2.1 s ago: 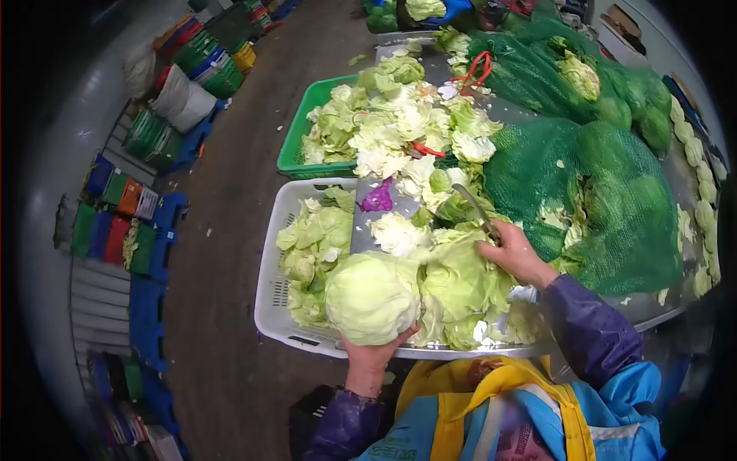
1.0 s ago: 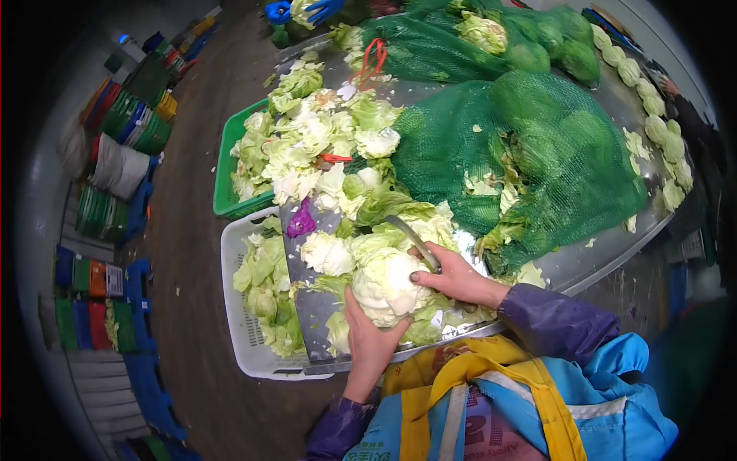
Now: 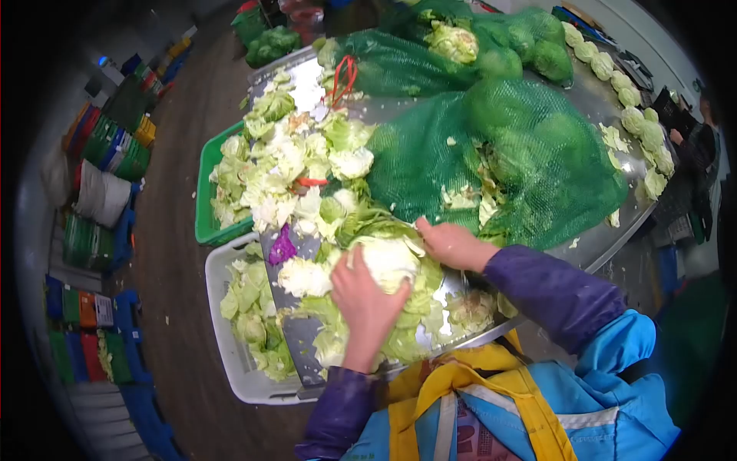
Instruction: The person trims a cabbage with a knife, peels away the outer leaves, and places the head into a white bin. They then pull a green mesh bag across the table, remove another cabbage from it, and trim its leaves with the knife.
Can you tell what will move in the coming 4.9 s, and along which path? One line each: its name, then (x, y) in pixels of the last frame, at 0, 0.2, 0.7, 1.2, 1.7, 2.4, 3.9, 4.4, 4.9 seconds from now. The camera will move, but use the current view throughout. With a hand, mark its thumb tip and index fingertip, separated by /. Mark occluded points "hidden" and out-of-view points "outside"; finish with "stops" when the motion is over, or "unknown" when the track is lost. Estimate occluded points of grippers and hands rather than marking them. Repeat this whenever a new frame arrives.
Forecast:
pale green cabbage: (386, 265) (368, 273) (367, 270) (365, 302) (343, 293) (341, 302) (328, 321) (362, 314) (401, 303)
curved knife: (405, 225) (402, 238) (384, 241) (367, 244) (399, 292) (410, 284) hidden hidden hidden
left hand: (400, 280)/(356, 247) (383, 294)/(338, 263) (394, 289)/(350, 261) (394, 325)/(354, 288) (377, 314)/(330, 283) (385, 310)/(340, 281) (316, 333)/(320, 304) unknown
right hand: (425, 236)/(425, 227) (418, 254)/(409, 232) (407, 253)/(384, 234) (386, 254)/(392, 249) (415, 294)/(415, 282) (428, 285)/(430, 276) (393, 281)/(388, 230) unknown

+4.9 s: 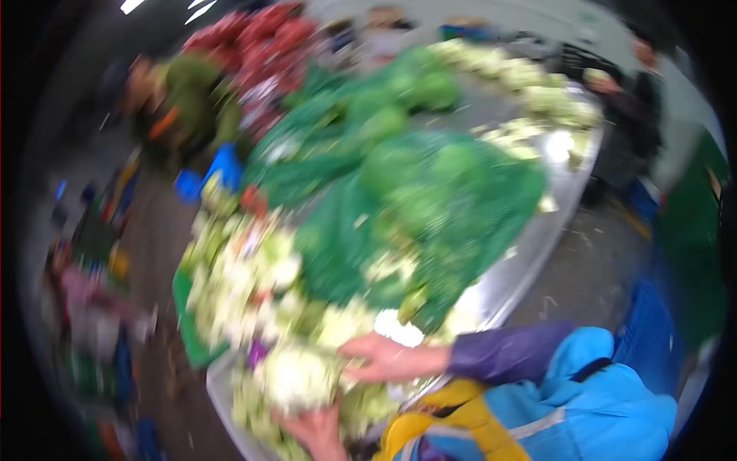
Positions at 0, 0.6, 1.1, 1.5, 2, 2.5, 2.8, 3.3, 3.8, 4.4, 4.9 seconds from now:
pale green cabbage: (297, 378) (318, 375) (515, 216) (556, 189) (506, 109) stops
curved knife: hidden (335, 338) (538, 269) (559, 223) (392, 266) (447, 183) (433, 182) hidden hidden (370, 355) (360, 338)
leafy cabbage with browned stem: hidden hidden hidden hidden hidden (420, 217) (418, 213) (410, 231) (332, 344) (336, 377) (345, 349)
left hand: (268, 396)/(283, 365) (273, 408)/(295, 372) (409, 361)/(392, 323) (395, 389)/(392, 360) (294, 392)/(273, 371) (374, 281)/(368, 264) (408, 227)/(402, 230) (406, 245)/(388, 243) (326, 362)/(304, 350) (347, 393)/(305, 381) (359, 358)/(313, 348)
right hand: (346, 374)/(340, 359) (350, 380)/(327, 328) (566, 201)/(530, 201) (575, 186)/(562, 188) (385, 267)/(382, 274) (439, 197)/(449, 200) (424, 189)/(435, 203) (419, 240)/(430, 220) (363, 373)/(356, 329) (383, 367)/(366, 353) (394, 338)/(384, 329)

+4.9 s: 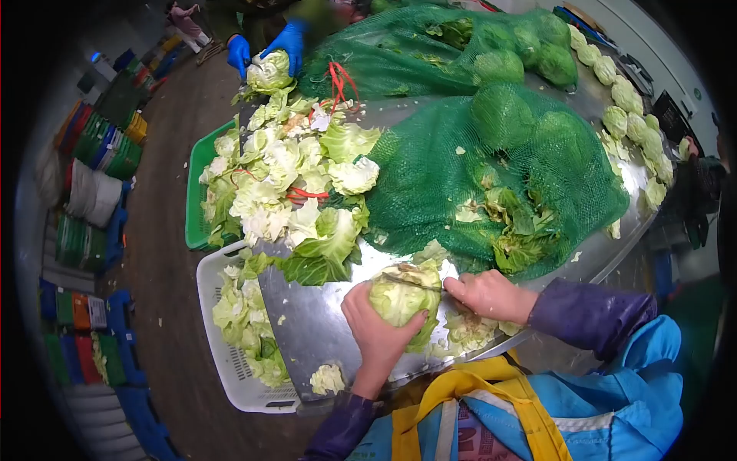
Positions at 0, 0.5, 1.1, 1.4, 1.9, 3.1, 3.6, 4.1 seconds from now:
curved knife: (421, 286) (416, 274) (409, 261) (406, 254) hidden (417, 292) (395, 315) (388, 270)
leafy cabbage with browned stem: (404, 295) (400, 303) (360, 340) (356, 339) (371, 325) (352, 335) (377, 304) (380, 274)
left hand: (418, 311)/(368, 282) (409, 327)/(368, 288) (369, 358)/(325, 336) (356, 355)/(316, 333) (381, 338)/(329, 312) (365, 351)/(314, 335) (392, 322)/(328, 298) (396, 286)/(344, 265)
right hand: (460, 299)/(454, 286) (444, 296)/(437, 283) (409, 339)/(403, 324) (420, 277)/(427, 274) (420, 323)/(393, 303) (426, 319)/(427, 317) (431, 321)/(424, 310) (426, 276)/(425, 273)

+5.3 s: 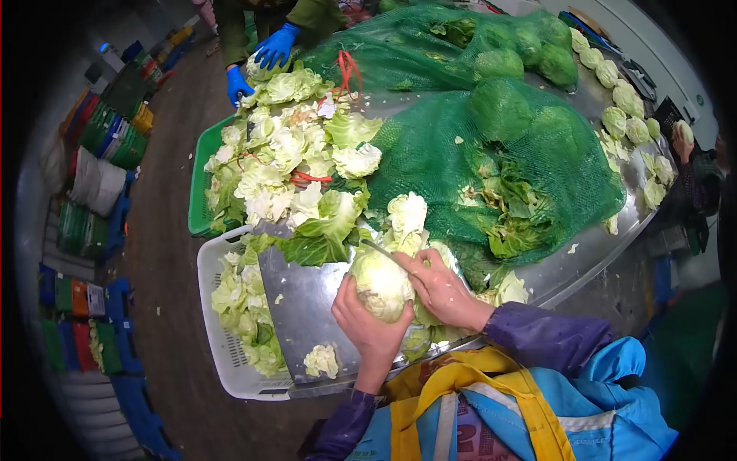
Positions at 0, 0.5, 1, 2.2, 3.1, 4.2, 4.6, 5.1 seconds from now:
curved knife: (387, 255) (407, 240) (425, 245) (411, 245) hidden hidden (347, 306) (360, 278)
leafy cabbage with browned stem: (381, 284) (361, 296) (367, 292) (356, 295) (371, 283) (372, 312) (344, 326) (347, 325)
left hand: (404, 304)/(354, 277) (370, 322)/(324, 288) (383, 308)/(326, 286) (362, 320)/(307, 297) (395, 299)/(338, 270) (392, 331)/(351, 292) (356, 342)/(312, 307) (369, 337)/(322, 305)
right hand: (414, 279)/(398, 254) (411, 262)/(409, 249) (430, 279)/(433, 261) (410, 274)/(414, 251) (408, 275)/(374, 262) (360, 280)/(355, 250) (365, 330)/(366, 298) (376, 301)/(370, 284)

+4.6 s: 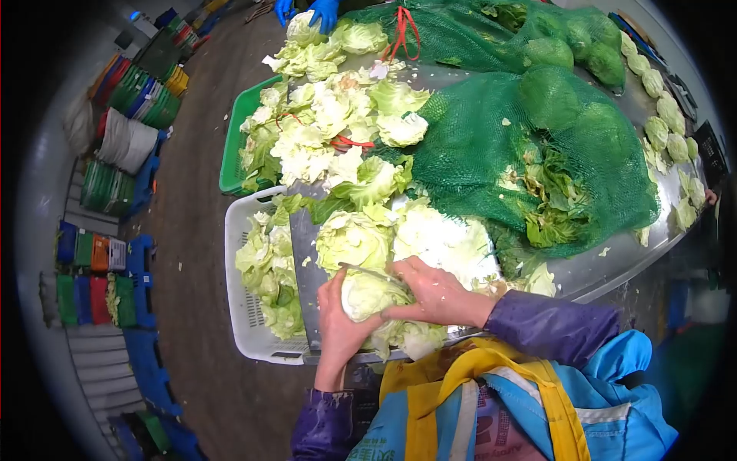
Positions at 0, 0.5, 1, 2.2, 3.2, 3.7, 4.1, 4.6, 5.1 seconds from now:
curved knife: (378, 275) (394, 247) (409, 221) (413, 228) (378, 304) (408, 263) (427, 234) (447, 203) (438, 227)
leafy cabbage with browned stem: (371, 295) (375, 295) (370, 301) (368, 287) (400, 298) (402, 293) (401, 299) (417, 308) (385, 273)
left hand: (381, 313)/(341, 272) (395, 310)/(352, 271) (389, 317)/(345, 280) (358, 294)/(329, 262) (412, 317)/(379, 256) (397, 307)/(359, 255) (392, 318)/(350, 256) (395, 333)/(365, 249) (371, 289)/(389, 253)
right hand: (393, 302)/(398, 269) (408, 273)/(403, 255) (406, 257)/(409, 240) (421, 269)/(426, 233) (404, 300)/(396, 268) (433, 256)/(444, 220) (468, 236)/(464, 211) (458, 224)/(464, 218) (437, 282)/(422, 240)

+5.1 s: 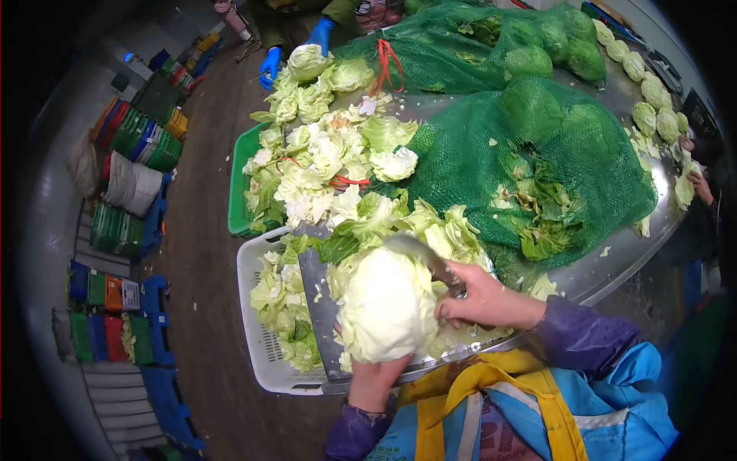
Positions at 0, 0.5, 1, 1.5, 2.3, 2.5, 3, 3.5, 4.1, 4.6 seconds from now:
curved knife: (430, 259) (405, 291) (381, 321) (415, 251) (375, 302) (355, 286) hidden hidden (403, 339) (397, 356)
leafy cabbage with browned stem: (387, 304) (389, 302) (398, 304) (407, 308) (375, 294) (367, 291) (388, 317) (398, 321) (414, 344) (421, 352)
left hand: (374, 320)/(390, 285) (339, 300)/(382, 282) (353, 307)/(393, 288) (357, 312)/(396, 291) (337, 325)/(365, 284) (340, 327)/(354, 278) (372, 322)/(387, 290) (342, 323)/(377, 296) (364, 319)/(399, 309) (388, 311)/(413, 306)
right hand: (432, 309)/(417, 271) (448, 304)/(419, 282) (440, 316)/(399, 320) (436, 251)/(426, 223) (437, 306)/(395, 300) (416, 311)/(374, 287) (436, 264)/(421, 221) (447, 273)/(445, 265) (433, 325)/(428, 299) (428, 363)/(414, 321)

